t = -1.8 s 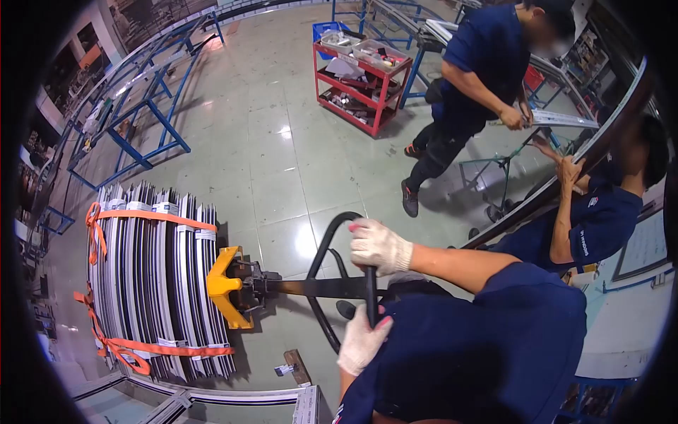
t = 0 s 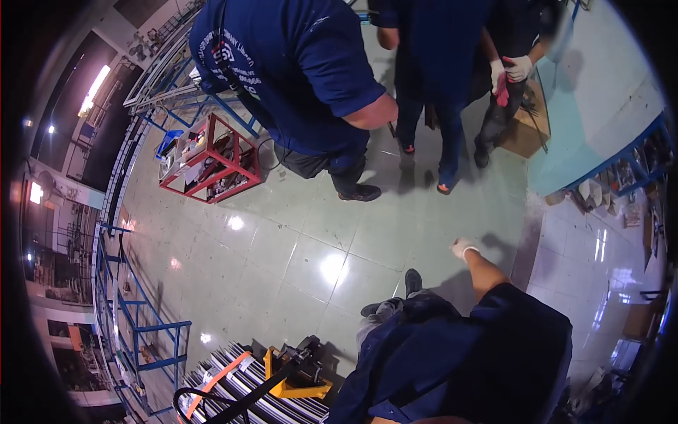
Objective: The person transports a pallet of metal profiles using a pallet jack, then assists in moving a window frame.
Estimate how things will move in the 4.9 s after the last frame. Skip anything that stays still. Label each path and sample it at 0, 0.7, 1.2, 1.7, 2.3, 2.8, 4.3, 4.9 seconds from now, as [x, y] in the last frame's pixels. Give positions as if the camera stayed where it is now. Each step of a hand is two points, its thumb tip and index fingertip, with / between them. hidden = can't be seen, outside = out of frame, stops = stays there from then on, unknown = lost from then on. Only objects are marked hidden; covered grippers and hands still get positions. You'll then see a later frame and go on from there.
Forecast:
yellow pallet jack with black handle: hidden hidden [282, 381] [300, 370] [321, 359] [313, 347] [317, 366] [318, 360]
strapped bundle of metal profiles: hidden hidden [221, 385] [246, 396] [273, 415] [255, 387] [290, 413] [282, 411]

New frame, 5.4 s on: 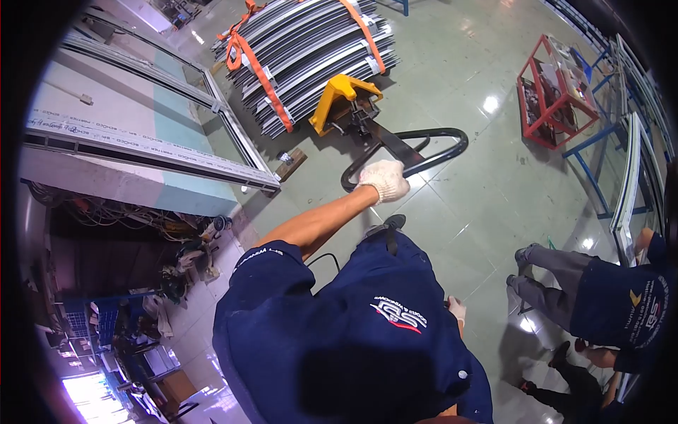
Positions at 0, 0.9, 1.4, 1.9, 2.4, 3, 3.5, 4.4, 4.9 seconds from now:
yellow pallet jack with black handle: [347, 102] [347, 67] [404, 113] [442, 167] [482, 189] [514, 215] [528, 273] [542, 339] [550, 352]
strapped bundle of metal profiles: [305, 59] [309, 22] [367, 36] [451, 79] [492, 107] [530, 137] [565, 215] [581, 322] [584, 344]
left hand: [402, 180]/[395, 172] [413, 186]/[397, 185] [431, 174]/[419, 189] [444, 201]/[435, 214] [466, 238]/[456, 245] [489, 282]/[481, 290] [504, 311]/[497, 318] [520, 365]/[510, 373] [527, 379]/[517, 386]
right hand: [450, 295]/[448, 297] [421, 276]/[421, 281] [429, 289]/[428, 291] [442, 346]/[437, 346] [476, 362]/[471, 361] [488, 368]/[484, 367] [479, 394]/[473, 393] [472, 404]/[468, 402] [475, 408]/[471, 408]

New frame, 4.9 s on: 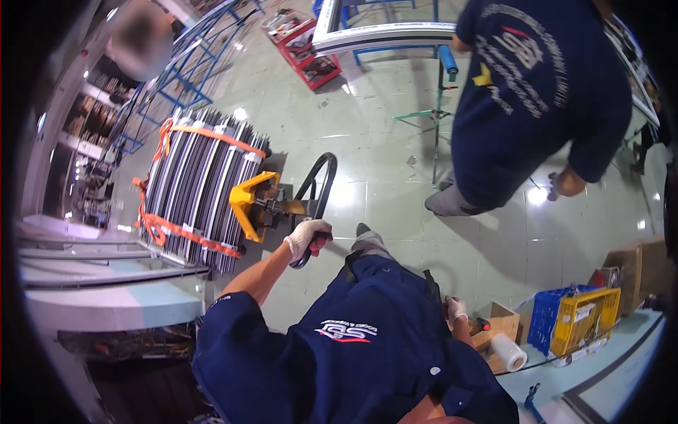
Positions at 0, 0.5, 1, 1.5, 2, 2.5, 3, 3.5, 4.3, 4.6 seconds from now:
yellow pallet jack with black handle: [256, 201] [255, 196] [231, 193] [234, 181] [246, 152] [249, 111] [256, 194] [256, 194] hidden hidden
strapped bundle of metal profiles: [201, 189] [197, 180] [181, 180] [180, 163] [190, 126] [195, 85] [198, 155] stops
large white window frame: [418, 35] [418, 35] [418, 35] [418, 35] [418, 35] [418, 35] [418, 35] outside outside outside
left hand: [329, 227]/[328, 239] [334, 220]/[333, 231] [337, 209]/[335, 224] [330, 213]/[329, 227] [338, 195]/[335, 207] [283, 173]/[273, 177] unknown
right hand: [446, 295]/[444, 298] [449, 226]/[449, 225] [336, 168]/[314, 162] [334, 186]/[333, 187] [341, 165]/[339, 165] [325, 62]/[326, 64] unknown

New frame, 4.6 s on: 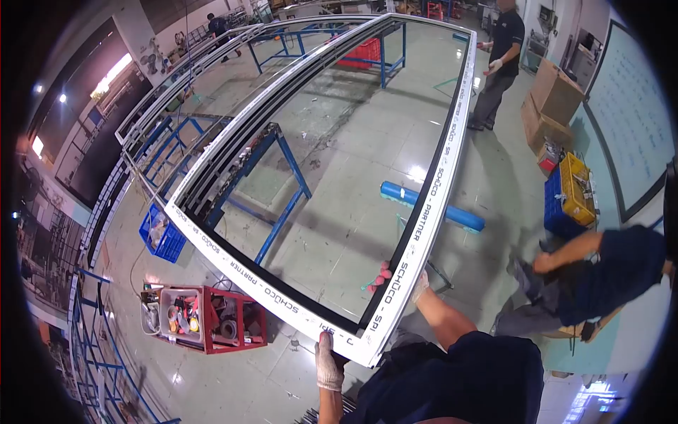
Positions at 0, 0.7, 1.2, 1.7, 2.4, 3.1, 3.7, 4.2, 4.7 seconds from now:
large white window frame: [443, 175] [433, 180] [309, 122] [104, 99] [101, 169] [120, 174] [114, 180] [110, 178] [111, 165]
green tripod stand with blue roller: [424, 225] [424, 225] [424, 225] [424, 225] [424, 225] [405, 228] [320, 213] [291, 209] [296, 215]
left hand: [321, 334]/[331, 329] [273, 365]/[299, 346] [169, 363]/[181, 353] [58, 211]/[45, 219] unknown
right hand: [406, 252]/[389, 267] [418, 219]/[384, 219] outside outside [187, 59]/[216, 24] [391, 198]/[397, 189] [289, 183]/[292, 181] [258, 170]/[270, 158] [418, 223]/[426, 221]

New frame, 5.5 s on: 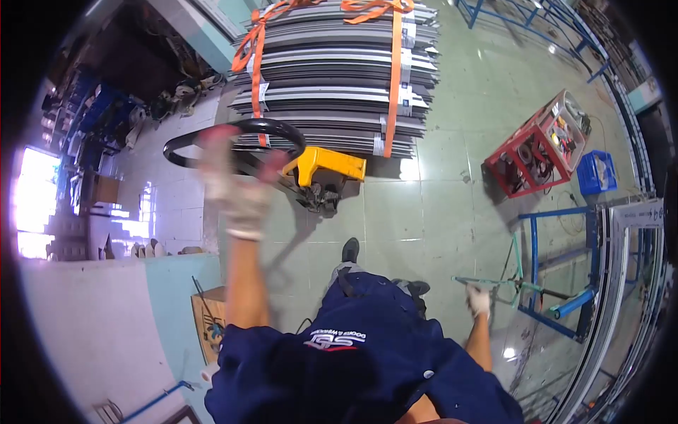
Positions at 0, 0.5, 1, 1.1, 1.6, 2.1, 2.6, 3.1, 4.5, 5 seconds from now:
yellow pallet jack with black handle: [318, 172] [351, 249] [375, 303] [353, 319] [299, 347] [300, 367] [320, 402] outside outside outside
strapped bundle of metal profiles: [334, 76] [334, 76] [398, 258] [376, 285] [298, 347] [294, 376] [323, 415] outside outside outside

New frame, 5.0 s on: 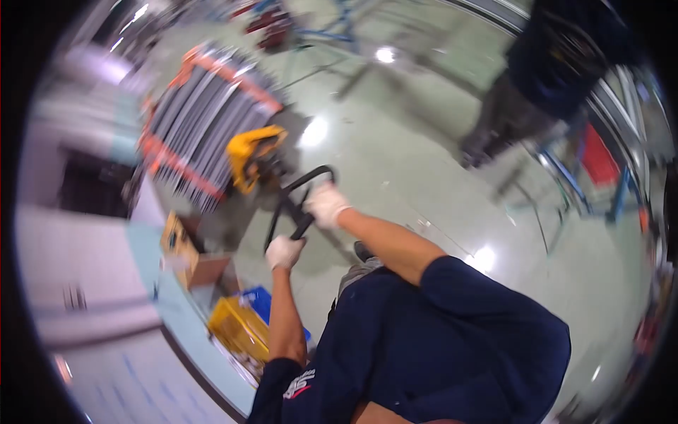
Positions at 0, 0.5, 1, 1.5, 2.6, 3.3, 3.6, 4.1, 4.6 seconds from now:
yellow pallet jack with black handle: [256, 155] [251, 204] [336, 255] [428, 326] [543, 384] [587, 372] [589, 378] [599, 382] [606, 380]
strapped bundle of metal profiles: [207, 122] [197, 174] [262, 219] [390, 324] [549, 395] [597, 380] [597, 386] [607, 389] [614, 385]
left hand: [302, 233]/[288, 240] [340, 261]/[326, 267] [429, 297]/[406, 304] [476, 347]/[463, 350] [565, 369]/[555, 372] [592, 362]/[585, 366] [590, 372]/[585, 375] [585, 389]/[583, 392] [582, 402]/[580, 405]
right hand: [317, 209]/[314, 206] [355, 238]/[352, 228] [440, 275]/[439, 264] [493, 330]/[491, 318] [570, 352]/[573, 347] [597, 349]/[598, 344] [597, 359]/[598, 354] [597, 380]/[597, 375] [597, 393]/[595, 390]

